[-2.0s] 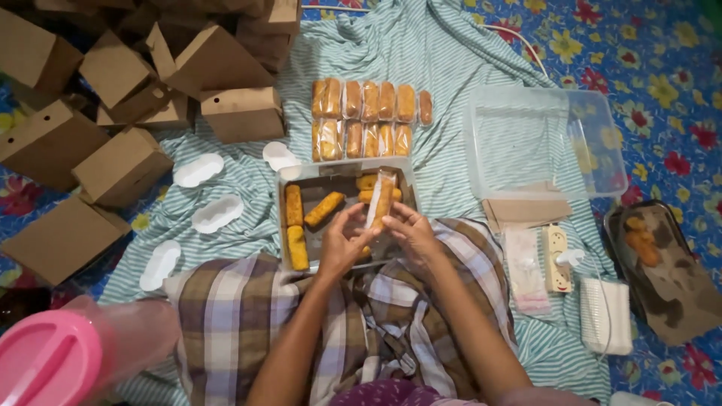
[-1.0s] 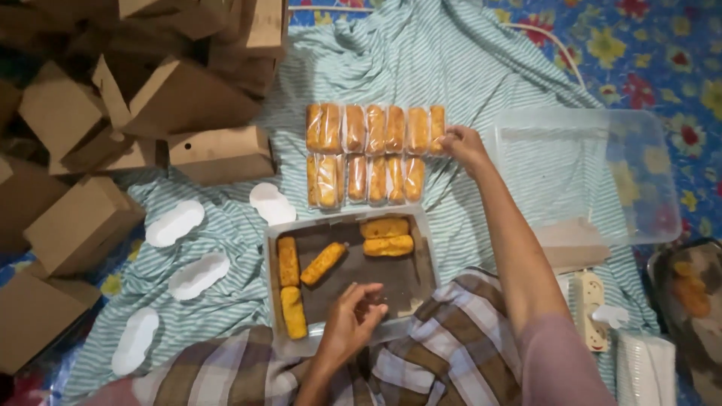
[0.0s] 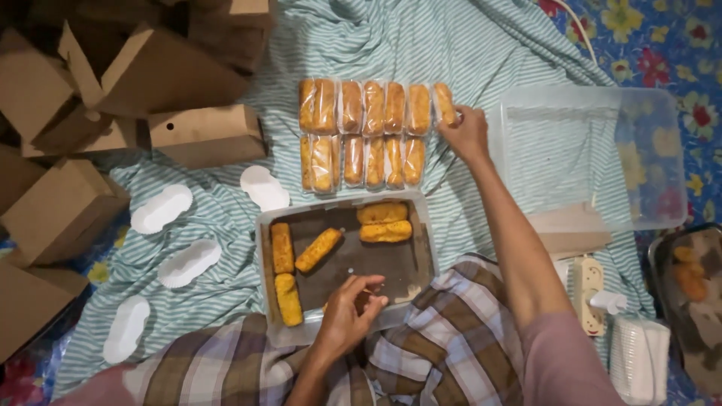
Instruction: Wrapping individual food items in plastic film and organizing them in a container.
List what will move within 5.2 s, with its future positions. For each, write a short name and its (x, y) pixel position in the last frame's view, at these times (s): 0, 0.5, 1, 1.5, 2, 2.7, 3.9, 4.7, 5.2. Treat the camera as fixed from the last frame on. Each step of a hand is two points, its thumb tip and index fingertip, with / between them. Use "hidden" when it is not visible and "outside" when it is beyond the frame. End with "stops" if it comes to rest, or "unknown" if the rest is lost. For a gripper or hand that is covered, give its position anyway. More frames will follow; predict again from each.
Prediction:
left hand: (385, 298)/(384, 282) (385, 299)/(385, 282) (369, 287)/(358, 300) (369, 293)/(368, 281) (345, 297)/(342, 289) (268, 262)/(263, 248) (265, 267)/(256, 252) (274, 265)/(260, 254) (276, 273)/(258, 251)
right hand: (441, 124)/(450, 110) (435, 132)/(447, 111) (442, 208)/(452, 187) (418, 257)/(425, 244) (438, 299)/(462, 283) (413, 322)/(445, 299) (368, 346)/(369, 340) (440, 251)/(445, 238) (434, 236)/(437, 237)

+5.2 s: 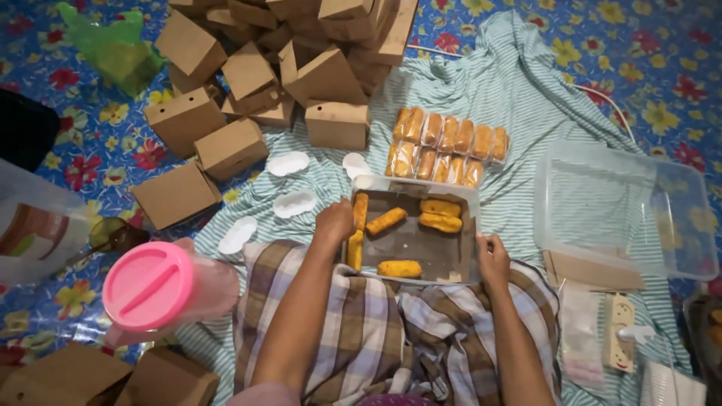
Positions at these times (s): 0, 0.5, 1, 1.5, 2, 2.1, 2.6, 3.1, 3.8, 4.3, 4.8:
white oval paper liner: (294, 203) (294, 203) (294, 203) (294, 203) (301, 202) (302, 204) (366, 185) (411, 248) stops
left hand: (353, 222)/(343, 206) (349, 225)/(340, 200) (347, 214)/(339, 206) (287, 190)/(288, 187) (287, 197)/(283, 189) (285, 194)/(283, 190) (344, 179)/(347, 173) (401, 238)/(403, 235) (360, 227)/(360, 227) (377, 237)/(375, 237) (383, 269)/(378, 260)
right hand: (479, 233)/(481, 240) (477, 234)/(478, 241) (476, 233)/(480, 237) (473, 235)/(478, 238) (473, 237)/(478, 240) (474, 237)/(478, 240) (472, 237)/(476, 240) (473, 239)/(477, 242) (473, 237)/(476, 241) (453, 243)/(454, 238) (416, 264)/(416, 262)

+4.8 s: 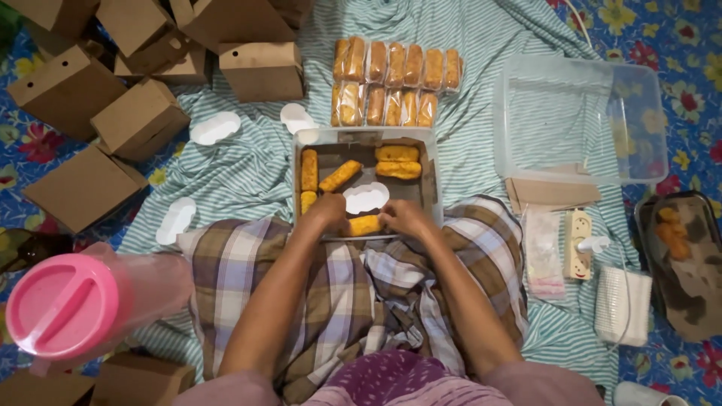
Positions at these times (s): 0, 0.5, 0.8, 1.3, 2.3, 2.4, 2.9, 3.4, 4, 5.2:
golden breaded roll: (362, 226) (362, 225) (363, 225) (366, 195) (367, 194) (368, 194) (376, 196) stops
left hand: (347, 228)/(341, 218) (344, 233)/(340, 221) (346, 231)/(341, 221) (360, 204)/(350, 197) (354, 189)/(342, 192) (351, 189)/(349, 186) (351, 198)/(357, 189) (379, 193)/(367, 167) (327, 168)/(387, 168) (297, 163)/(347, 139)
right hand: (381, 217)/(380, 214) (376, 226)/(377, 220) (377, 223)/(378, 216) (386, 191)/(383, 184) (400, 199)/(395, 192) (395, 199)/(396, 197) (394, 215)/(400, 222) (394, 189)/(406, 166) (386, 158)/(386, 137) (292, 231)/(305, 176)

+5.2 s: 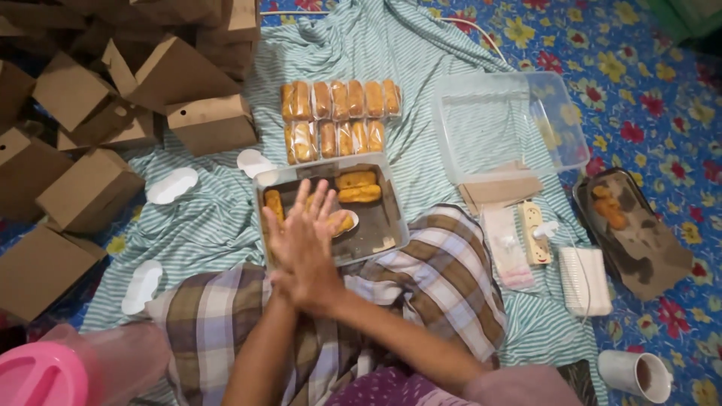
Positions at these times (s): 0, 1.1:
left hand: (259, 208)/(305, 178) (277, 205)/(313, 190)
right hand: (265, 274)/(269, 219) (303, 322)/(304, 256)

